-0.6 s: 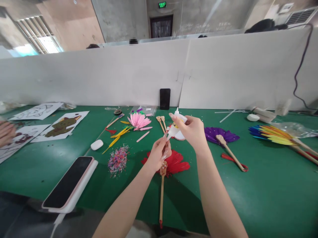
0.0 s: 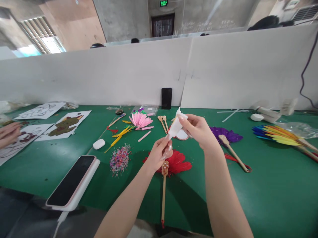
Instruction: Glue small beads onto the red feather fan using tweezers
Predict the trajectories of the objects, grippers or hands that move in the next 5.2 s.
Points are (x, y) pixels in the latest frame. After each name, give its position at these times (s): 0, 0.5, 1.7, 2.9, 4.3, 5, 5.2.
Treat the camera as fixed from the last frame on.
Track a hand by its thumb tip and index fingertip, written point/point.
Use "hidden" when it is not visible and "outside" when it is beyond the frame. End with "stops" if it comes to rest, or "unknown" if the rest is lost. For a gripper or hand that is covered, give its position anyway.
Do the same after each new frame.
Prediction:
left hand: (169, 136)/(169, 147) (165, 133)/(166, 143) (176, 152)/(178, 154) (167, 138)/(171, 148) (166, 135)/(169, 145) (166, 137)/(168, 143) (166, 137)/(165, 145)
right hand: (179, 116)/(176, 124) (175, 116)/(184, 127) (184, 111)/(191, 130) (188, 109)/(193, 128) (186, 109)/(187, 126) (180, 113)/(172, 120) (176, 115)/(171, 122)

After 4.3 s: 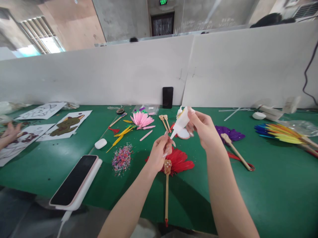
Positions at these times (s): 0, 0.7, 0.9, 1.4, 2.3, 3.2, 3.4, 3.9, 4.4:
white glue bottle with yellow label: (181, 122) (177, 123) (176, 124) (180, 120) (171, 121) (167, 124) (171, 124) (179, 126) (179, 125)
left hand: (169, 134)/(171, 144) (169, 136)/(170, 142) (168, 136)/(167, 144) (167, 135)/(169, 142) (161, 130)/(164, 137) (152, 133)/(155, 139) (161, 136)/(161, 143) (173, 144)/(170, 149) (175, 142)/(172, 145)
right hand: (190, 108)/(191, 125) (183, 111)/(175, 119) (179, 113)/(174, 121) (187, 109)/(178, 116) (170, 114)/(172, 121) (169, 113)/(174, 123) (173, 111)/(179, 123) (180, 111)/(182, 124) (181, 111)/(185, 124)

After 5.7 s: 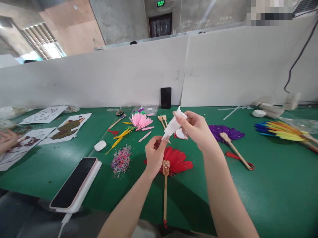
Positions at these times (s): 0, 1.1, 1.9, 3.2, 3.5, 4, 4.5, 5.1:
white glue bottle with yellow label: (174, 124) (180, 122) (191, 121) (186, 126) (186, 127) (182, 128) (184, 131) (184, 132)
left hand: (167, 137)/(166, 142) (166, 134)/(164, 143) (167, 136)/(165, 135) (165, 136)/(164, 134) (168, 138)/(168, 135) (170, 137)/(174, 139) (172, 139)/(173, 137) (164, 135)/(167, 136)
right hand: (173, 116)/(179, 125) (184, 110)/(181, 113) (188, 106)/(190, 114) (177, 111)/(185, 120) (178, 111)/(185, 120) (182, 107)/(182, 122) (185, 115)/(187, 125) (186, 112)/(189, 125)

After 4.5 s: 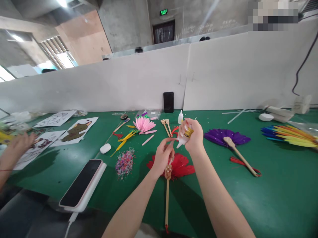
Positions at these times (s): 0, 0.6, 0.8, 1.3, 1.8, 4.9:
white glue bottle with yellow label: (185, 135) (186, 136) (189, 134) (189, 142) (186, 140) hidden
left hand: (174, 143)/(175, 141) (166, 138)/(169, 139) (163, 137)/(164, 137) (161, 138)/(161, 136) (159, 138)/(159, 136) (184, 144)/(177, 144)
right hand: (186, 119)/(188, 129) (187, 117)/(190, 129) (191, 114)/(194, 127) (187, 127)/(185, 126) (185, 131)/(185, 129) unknown

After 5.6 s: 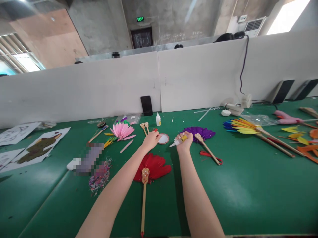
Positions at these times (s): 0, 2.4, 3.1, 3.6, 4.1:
pink tweezers: (127, 146) hidden (122, 146) (110, 163) hidden
left hand: (162, 139)/(160, 135) (123, 144)/(121, 142) (123, 153)/(121, 149) (110, 163)/(107, 165) (99, 155)/(88, 153)
right hand: (182, 128)/(180, 127) (184, 130)/(180, 129) (183, 130)/(180, 128) (177, 128)/(173, 127) unknown

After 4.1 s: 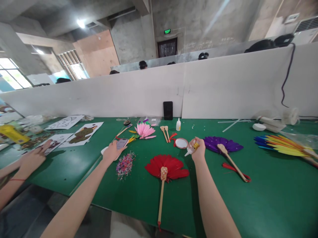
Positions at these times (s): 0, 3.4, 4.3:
smartphone in pale pink case: (118, 146) (104, 170) (104, 170)
left hand: (125, 146)/(117, 143) (179, 142)/(178, 139) (177, 146)/(178, 140)

